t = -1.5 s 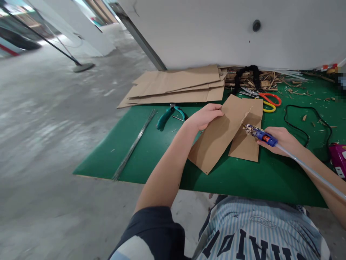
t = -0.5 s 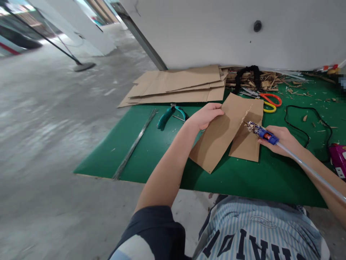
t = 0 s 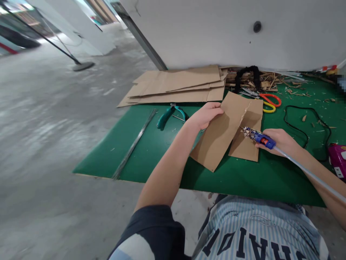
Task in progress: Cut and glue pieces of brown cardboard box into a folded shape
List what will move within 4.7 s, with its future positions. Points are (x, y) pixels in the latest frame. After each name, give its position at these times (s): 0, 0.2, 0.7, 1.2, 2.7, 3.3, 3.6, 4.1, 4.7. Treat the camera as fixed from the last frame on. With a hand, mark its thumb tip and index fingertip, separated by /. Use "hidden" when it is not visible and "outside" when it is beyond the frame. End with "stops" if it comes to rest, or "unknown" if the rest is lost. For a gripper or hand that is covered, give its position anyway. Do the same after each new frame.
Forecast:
wide brown cardboard piece: (222, 131) (222, 131) (222, 131) (222, 131) (222, 130) (221, 125) stops
blue hot glue gun: (261, 138) (261, 134) (258, 141) (259, 137) (256, 144) (264, 121) stops
left hand: (225, 113)/(228, 112) (225, 114)/(228, 112) (224, 113)/(228, 111) (224, 113)/(228, 111) (223, 112)/(227, 109) (218, 107)/(218, 104) stops
right hand: (255, 146)/(262, 143) (256, 141)/(262, 140) (254, 149)/(263, 145) (254, 144)/(261, 141) (254, 150)/(261, 146) (257, 128)/(259, 128) (259, 129)/(262, 127) (259, 128)/(260, 126) (259, 130)/(259, 127)

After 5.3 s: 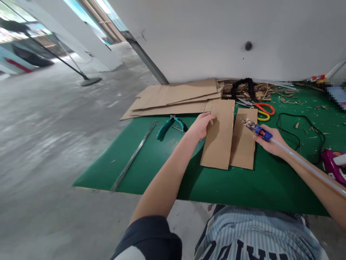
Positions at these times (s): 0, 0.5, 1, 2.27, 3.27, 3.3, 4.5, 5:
wide brown cardboard piece: (219, 134) (218, 132) (215, 129) stops
blue hot glue gun: (259, 131) (251, 131) (248, 136) stops
bunch of translucent glue sticks: (283, 84) (283, 84) (283, 84) (274, 79) (273, 75) (274, 75) (274, 78) (270, 79)
left hand: (216, 117)/(213, 114) (214, 115)/(211, 112) (209, 113)/(205, 110) (211, 110)/(212, 109) stops
right hand: (253, 137)/(257, 135) (257, 141)/(255, 124) (278, 87)/(279, 85) (283, 84)/(282, 82) (279, 77)/(282, 79) (279, 76)/(282, 78) (278, 80)/(283, 82) (274, 79)/(282, 85)

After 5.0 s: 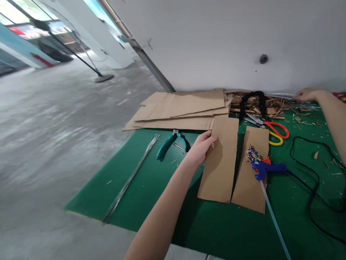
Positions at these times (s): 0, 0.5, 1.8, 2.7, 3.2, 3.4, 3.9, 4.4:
blue hot glue gun: (260, 167) (260, 167) (271, 175) (267, 174) stops
bunch of translucent glue sticks: (287, 96) (288, 103) (296, 124) stops
left hand: (219, 138)/(220, 135) (221, 140)/(220, 136) (220, 140)/(220, 136) (225, 144)/(223, 139) (225, 144)/(224, 139) (224, 143)/(223, 135) (226, 144)/(223, 141) (224, 142)/(222, 137)
right hand: (291, 96)/(299, 102) (294, 97)/(301, 93) (267, 186)/(266, 177) (264, 186)/(268, 182) (264, 188)/(269, 185) (263, 189)/(268, 185) (264, 188)/(262, 177) (263, 189)/(271, 185)

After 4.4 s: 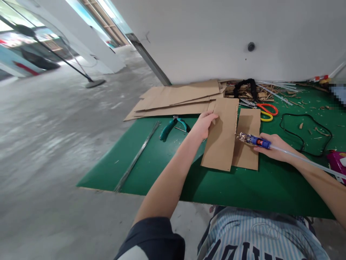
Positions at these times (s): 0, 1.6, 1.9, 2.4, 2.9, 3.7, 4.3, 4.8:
wide brown cardboard piece: (222, 134) hidden (220, 133) (220, 131) (220, 131) (219, 129) stops
blue hot glue gun: (256, 141) (255, 144) (256, 144) (255, 147) stops
right hand: (253, 148)/(261, 146) (253, 153)/(253, 147) (253, 152)/(258, 149) (253, 155)/(263, 151) (253, 155)/(254, 148) (252, 157)/(262, 152) (252, 159)/(260, 153) (252, 157)/(256, 152)

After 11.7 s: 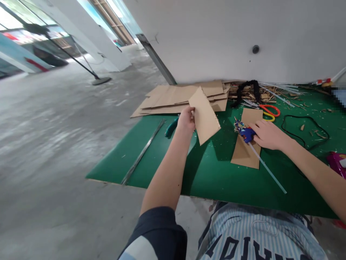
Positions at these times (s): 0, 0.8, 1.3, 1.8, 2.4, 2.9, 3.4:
wide brown cardboard piece: (204, 116) (214, 122) (217, 120) (214, 72) (218, 80) (215, 80) (216, 83)
narrow brown cardboard piece: (248, 139) (248, 139) (248, 139) (248, 139) (248, 139) (248, 138) (265, 113)
blue hot glue gun: (246, 133) (245, 132) (245, 132) (249, 134) (276, 112) (275, 111) hidden
bunch of translucent glue sticks: (279, 92) (275, 86) (269, 82) (288, 82) stops
left hand: (195, 109)/(196, 107) (204, 109)/(206, 108) (207, 106)/(205, 103) (198, 61)/(196, 61) (214, 74)/(207, 76) (209, 75)/(202, 81) (211, 75)/(206, 81)
right hand: (254, 136)/(249, 128) (284, 91)/(285, 88) (276, 87)/(277, 85) (260, 134)/(255, 134) (289, 116)/(284, 114) (249, 129)/(259, 125) (272, 106)/(272, 105)

